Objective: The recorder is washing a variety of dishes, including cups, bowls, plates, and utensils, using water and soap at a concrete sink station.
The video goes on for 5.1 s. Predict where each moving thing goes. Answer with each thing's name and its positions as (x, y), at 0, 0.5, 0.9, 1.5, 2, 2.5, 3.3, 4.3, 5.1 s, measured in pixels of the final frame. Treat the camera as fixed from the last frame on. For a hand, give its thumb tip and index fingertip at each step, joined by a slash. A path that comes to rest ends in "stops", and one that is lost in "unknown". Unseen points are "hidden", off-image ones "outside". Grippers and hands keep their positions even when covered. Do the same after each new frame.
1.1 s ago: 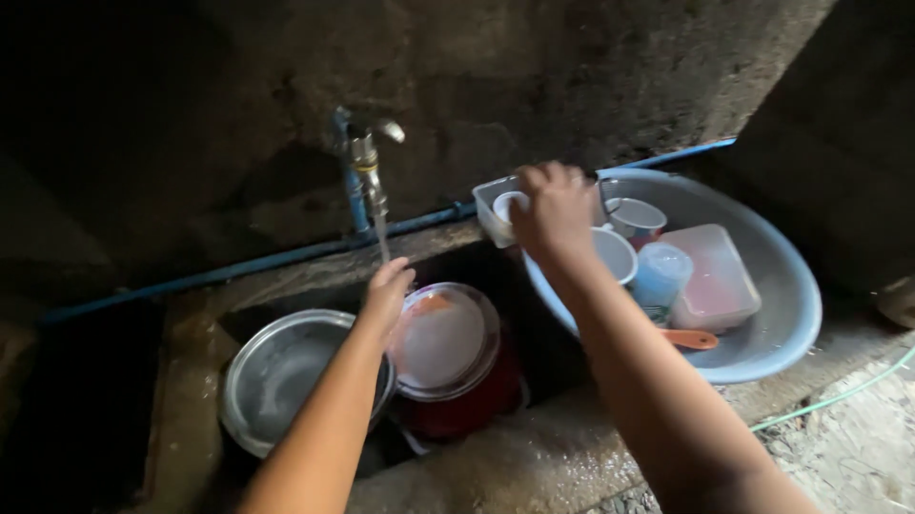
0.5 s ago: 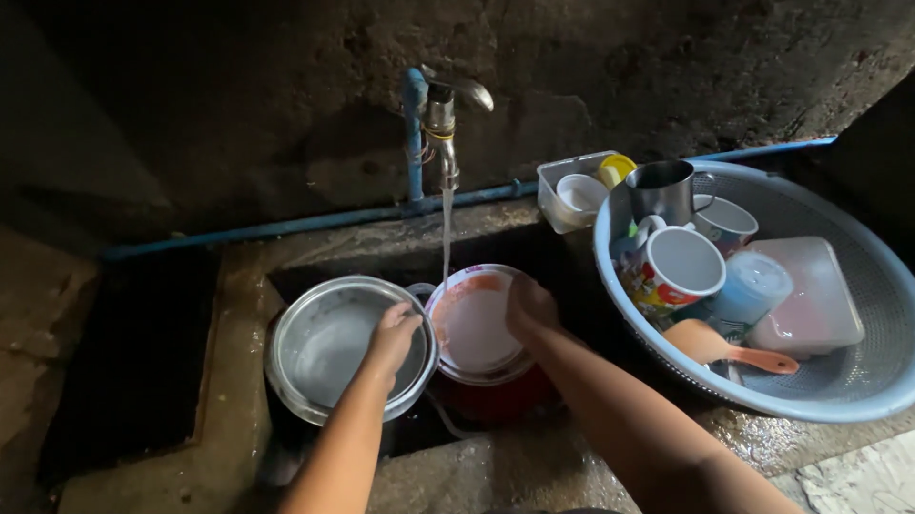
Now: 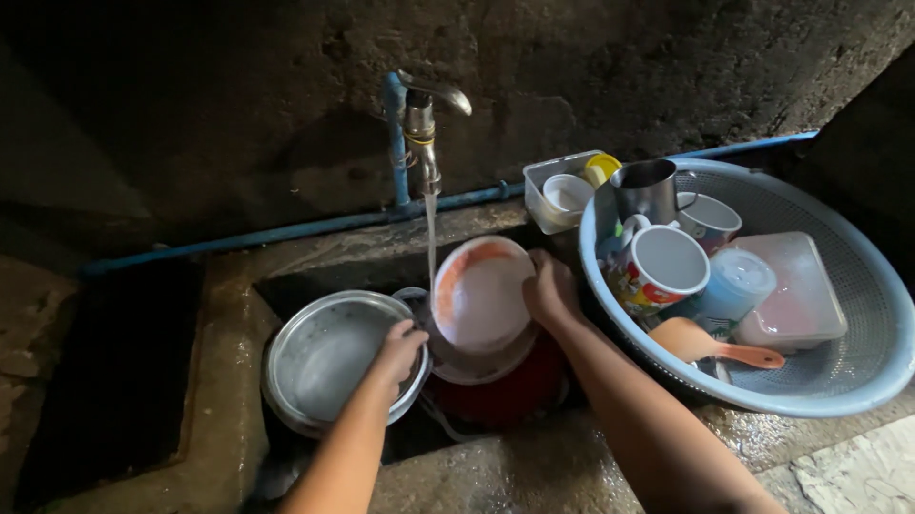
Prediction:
white bowl with orange rim pattern: (483, 296) (391, 272) (421, 291) (443, 279) (441, 280) (413, 280) (392, 305) (440, 284) (459, 262)
left hand: (425, 334)/(414, 323) (384, 319)/(394, 317) (385, 318)/(386, 308) (410, 301)/(408, 295) (379, 283)/(407, 285) (357, 283)/(371, 279) (342, 300)/(371, 303) (419, 238)/(409, 224) (434, 247)/(422, 231)
right hand: (533, 279)/(526, 261) (439, 267)/(428, 225) (468, 272)/(456, 244) (495, 255)/(501, 244) (405, 321)/(404, 309) (409, 333)/(406, 327) (402, 316)/(394, 285) (448, 254)/(447, 270) (513, 223)/(496, 226)

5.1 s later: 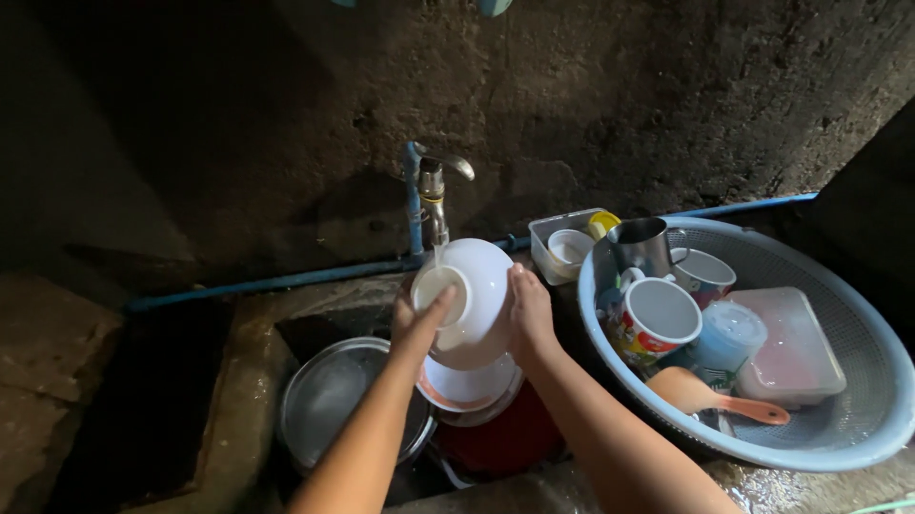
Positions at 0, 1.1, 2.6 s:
white bowl with orange rim pattern: (466, 303) (503, 273) (762, 268)
left hand: (442, 288)/(432, 274) (479, 191)/(482, 146) (432, 370)/(426, 359)
right hand: (517, 267)/(501, 270) (537, 249)/(523, 238) (495, 342)/(485, 337)

